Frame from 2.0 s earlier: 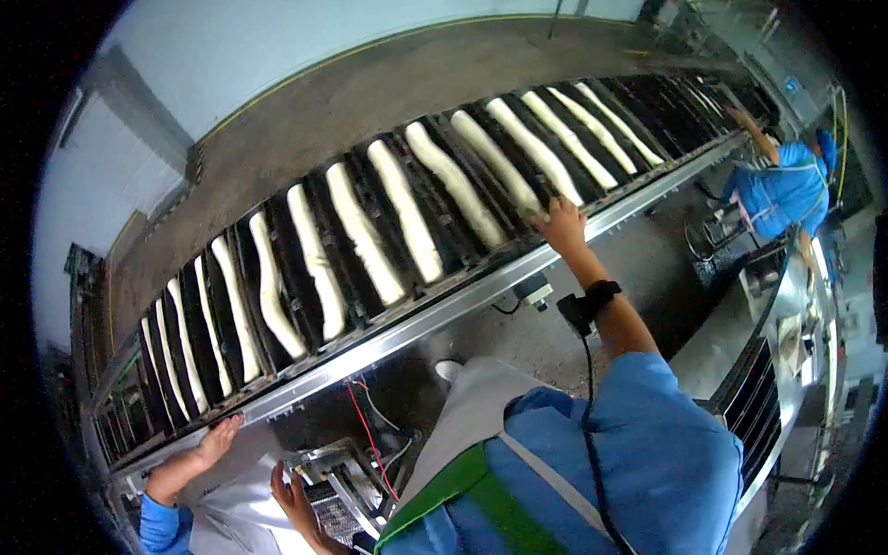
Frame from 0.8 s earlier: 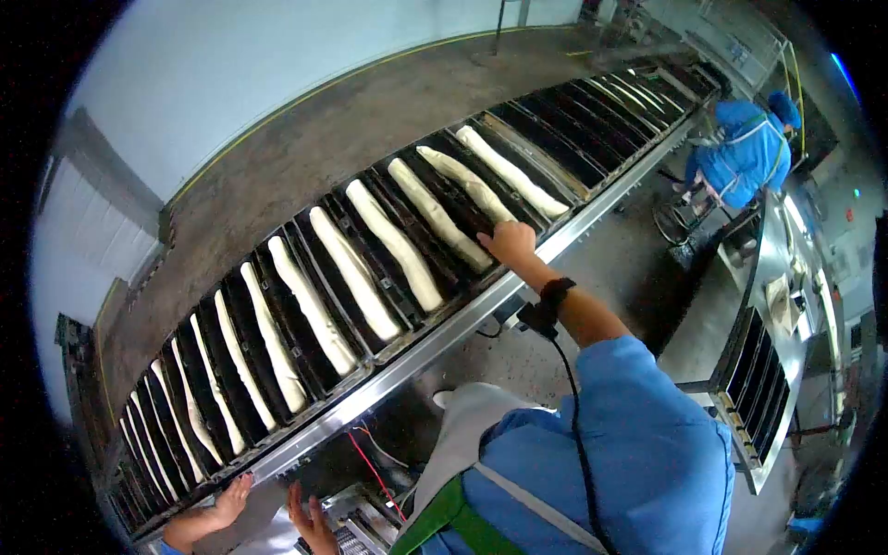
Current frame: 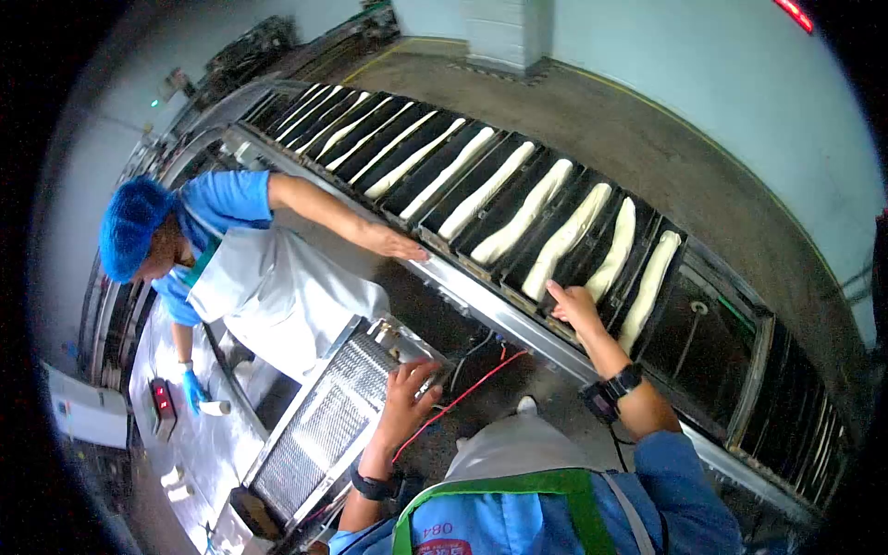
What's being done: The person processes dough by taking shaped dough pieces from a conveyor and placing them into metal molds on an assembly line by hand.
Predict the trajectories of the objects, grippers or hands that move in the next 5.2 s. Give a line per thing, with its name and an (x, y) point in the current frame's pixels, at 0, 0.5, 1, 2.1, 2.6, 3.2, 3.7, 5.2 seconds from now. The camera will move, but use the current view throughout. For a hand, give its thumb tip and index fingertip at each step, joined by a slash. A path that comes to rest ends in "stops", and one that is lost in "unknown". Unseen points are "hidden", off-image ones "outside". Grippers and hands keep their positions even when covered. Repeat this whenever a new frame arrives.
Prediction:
long dough log: hidden hidden hidden hidden hidden (242, 461) (245, 443) (483, 174)
black five-slot metal mold: (566, 243) (472, 162) (472, 162) hidden hidden hidden hidden hidden
black five-slot metal mold: (784, 402) (784, 402) (771, 364) (433, 226) (415, 233) (442, 242) (427, 224) (447, 233)
left hand: (438, 391)/(436, 367) (435, 402)/(435, 378) (486, 357)/(493, 332) (274, 420)/(259, 411) (276, 436)/(267, 429) (240, 461)/(247, 471) (249, 449)/(237, 442) (460, 210)/(472, 198)
right hand: (549, 281)/(562, 310) (611, 269)/(627, 247) (724, 389)/(726, 408) (526, 317)/(542, 299) (506, 314)/(510, 298) (533, 331)/(543, 316) (498, 311)/(501, 302) (470, 274)/(472, 270)

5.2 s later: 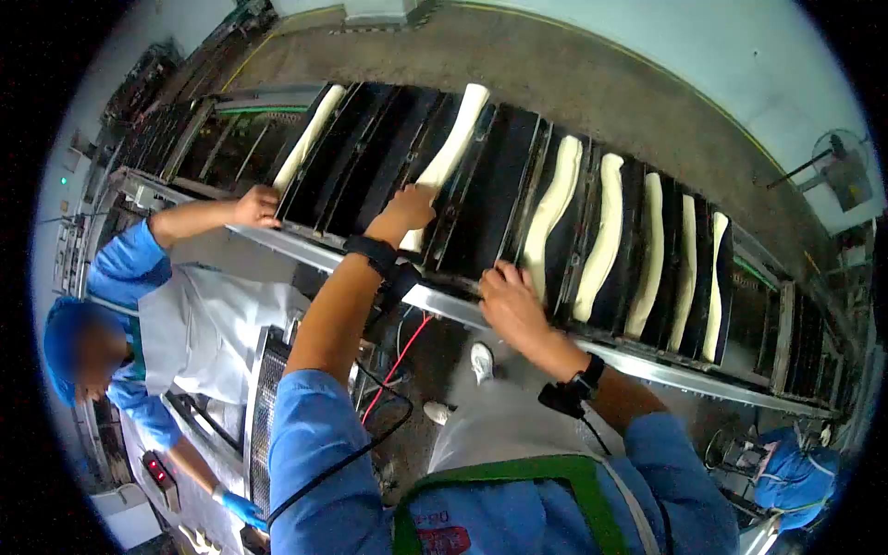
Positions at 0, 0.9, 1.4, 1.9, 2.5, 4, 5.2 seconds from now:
long dough log: (447, 155) (450, 186) stops
long dough log: hidden hidden hidden hidden hidden (196, 451) (492, 188)
left hand: (428, 206)/(437, 186) (402, 407)/(399, 389) (353, 531)/(348, 524) (330, 546)/(326, 540) (316, 548)/(312, 548) (197, 422)/(191, 375) (458, 276)/(458, 261)
right hand: (488, 295)/(486, 288) (510, 351)/(509, 333) (536, 334)/(537, 318) (547, 326)/(550, 304) (549, 326)/(551, 308) (491, 298)/(491, 285) (480, 292)/(482, 277)

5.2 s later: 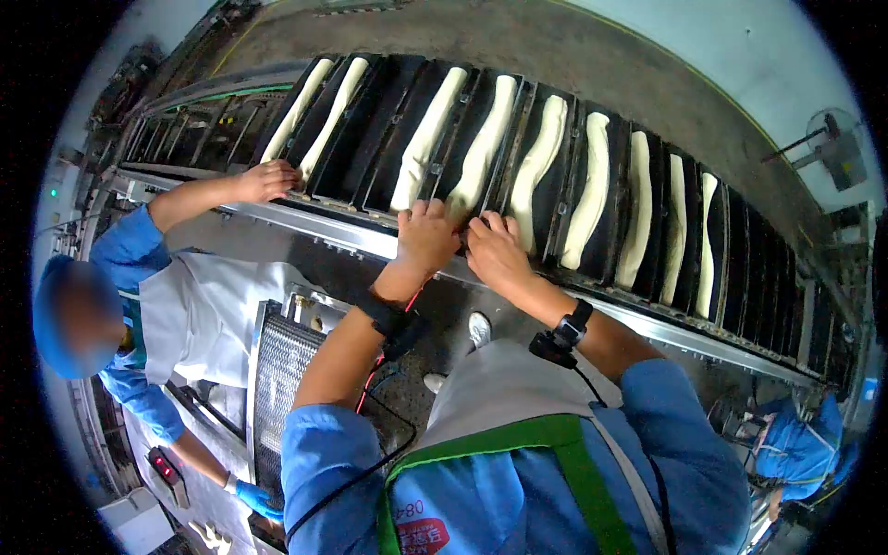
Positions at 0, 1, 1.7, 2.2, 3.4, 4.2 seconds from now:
long dough log: (481, 150) (476, 228) (476, 228) (476, 228) (476, 228) hidden
black five-slot metal mold: (756, 271) (756, 271) (756, 271) (756, 271) (756, 271) (604, 165)
left hand: (452, 238)/(451, 224) (367, 501)/(360, 494) (335, 487)/(330, 477) (357, 501)/(346, 496) (160, 371)/(157, 358) (251, 162)/(293, 151)
right hand: (473, 253)/(475, 239) (522, 254)/(521, 238) (485, 226)/(484, 213) (524, 240)/(513, 210) (490, 262)/(487, 243) (619, 236)/(637, 219)

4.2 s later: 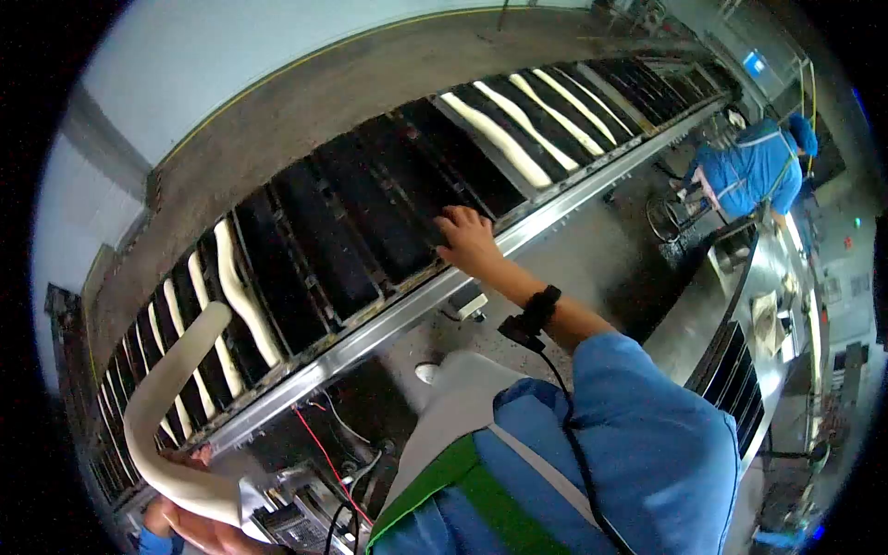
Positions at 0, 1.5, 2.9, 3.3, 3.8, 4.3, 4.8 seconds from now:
long dough log: (147, 416) (366, 304) (499, 58) (481, 154) (449, 161) (251, 355) (251, 355)
black five-slot metal mold: (372, 211) (187, 397) stops
black five-slot metal mold: (641, 86) (641, 86) (641, 86) (641, 86) (505, 140) (500, 201) (529, 204)
left hand: (165, 484)/(175, 454) (362, 388)/(318, 341) (282, 449)/(284, 439) (312, 449)/(312, 438) (322, 480)/(322, 467) outside/(388, 551) outside
right hand: (441, 248)/(440, 219) (342, 359)/(303, 322) (487, 41)/(471, 51) (503, 191)/(506, 176) (473, 194)/(471, 172) (486, 251)/(509, 244) (493, 235)/(486, 217)

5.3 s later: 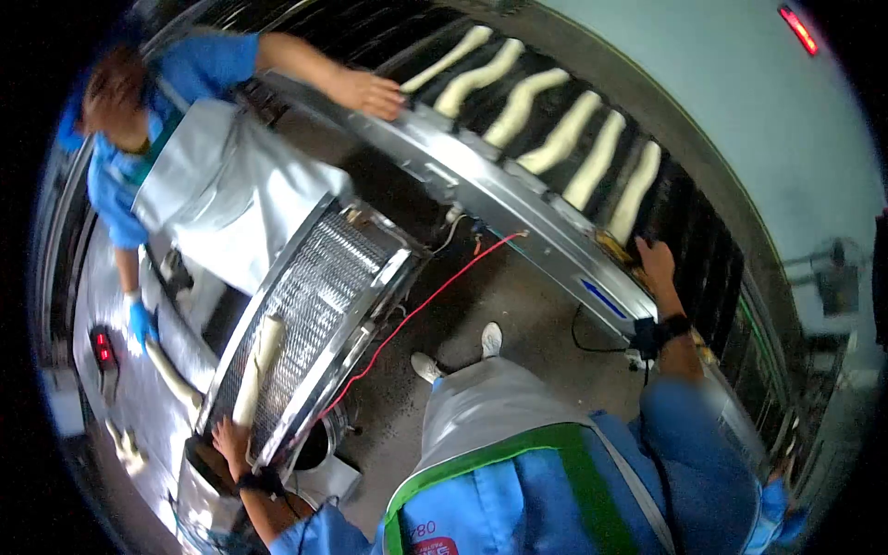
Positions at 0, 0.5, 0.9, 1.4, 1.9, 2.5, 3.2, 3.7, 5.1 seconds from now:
long dough log: (257, 372) (373, 175) (641, 105) (529, 80) stops
long dough log: hidden hidden hidden (239, 438) (239, 438) (270, 368) (598, 50) (612, 143) (629, 113)
black five-slot metal mold: (683, 250) (741, 208) (719, 181) (664, 179) (606, 216) (585, 123) (585, 99) (580, 112) (557, 107)
left hand: (239, 431)/(222, 419) (368, 197)/(344, 164) (643, 125)/(623, 110) (528, 228)/(530, 218) (292, 437)/(270, 436) (261, 434)/(246, 421) (594, 52)/(579, 39) (431, 254)/(424, 236) (597, 168)/(600, 157)
right hand: (634, 239)/(650, 253) (669, 237)/(673, 230) (694, 272)/(699, 265) (646, 303)/(654, 288) (644, 301)/(646, 288) (615, 240)/(622, 230) (610, 235)/(614, 228) (623, 252)/(626, 244) (616, 243)/(618, 238)

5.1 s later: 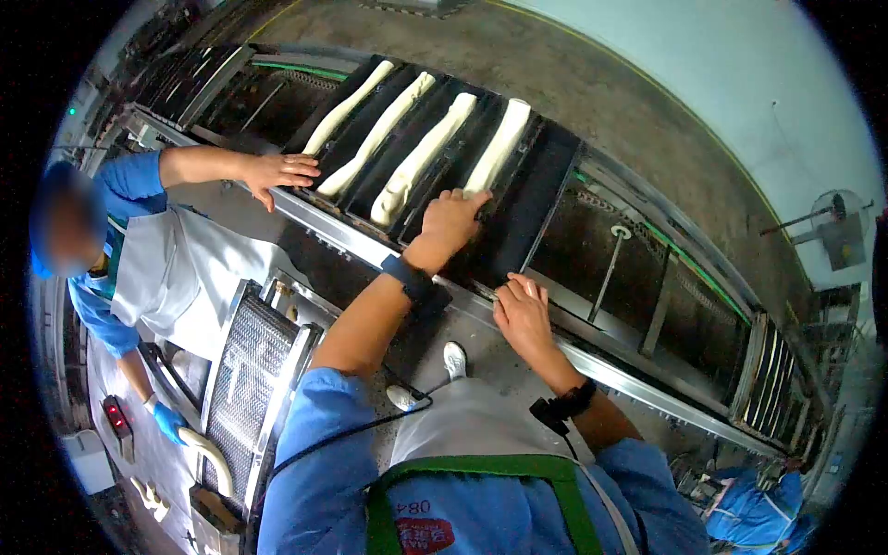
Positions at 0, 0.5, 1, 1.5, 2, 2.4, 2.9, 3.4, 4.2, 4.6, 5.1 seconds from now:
long dough log: (497, 148) (485, 165) (471, 193) (471, 193) (471, 193) (471, 193) (471, 193) (471, 193) hidden hidden hidden
long dough log: hidden (277, 527) (277, 527) (277, 527) (274, 481) (270, 448) (296, 438) (314, 378) (385, 255) (424, 197) (542, 191)
black five-slot metal mold: (427, 157) (427, 157) (427, 157) (435, 180) (355, 142) (355, 142) (355, 142) (355, 142) hidden hidden hidden
black five-slot metal mold: (770, 382) (770, 382) (770, 382) (770, 382) (770, 382) (770, 382) (755, 342) (717, 301) (668, 210) (734, 234) (734, 234)
left hand: (475, 218)/(478, 204) (437, 228)/(455, 203) (414, 278)/(418, 264) (344, 499)/(328, 496) (268, 498)/(250, 490) (272, 468)/(248, 459) (287, 409)/(256, 391) (287, 396)/(258, 372) (381, 272)/(369, 238) (413, 240)/(409, 203) (491, 215)/(497, 175)
right hand: (500, 302)/(503, 297) (491, 295)/(493, 289) (483, 284)/(480, 278) (513, 253)/(510, 236) (499, 297)/(498, 277) (505, 301)/(507, 284) (652, 295)/(679, 293) (676, 305)/(675, 321) (432, 257)/(428, 203) (470, 227)/(478, 180) (585, 237)/(594, 213)

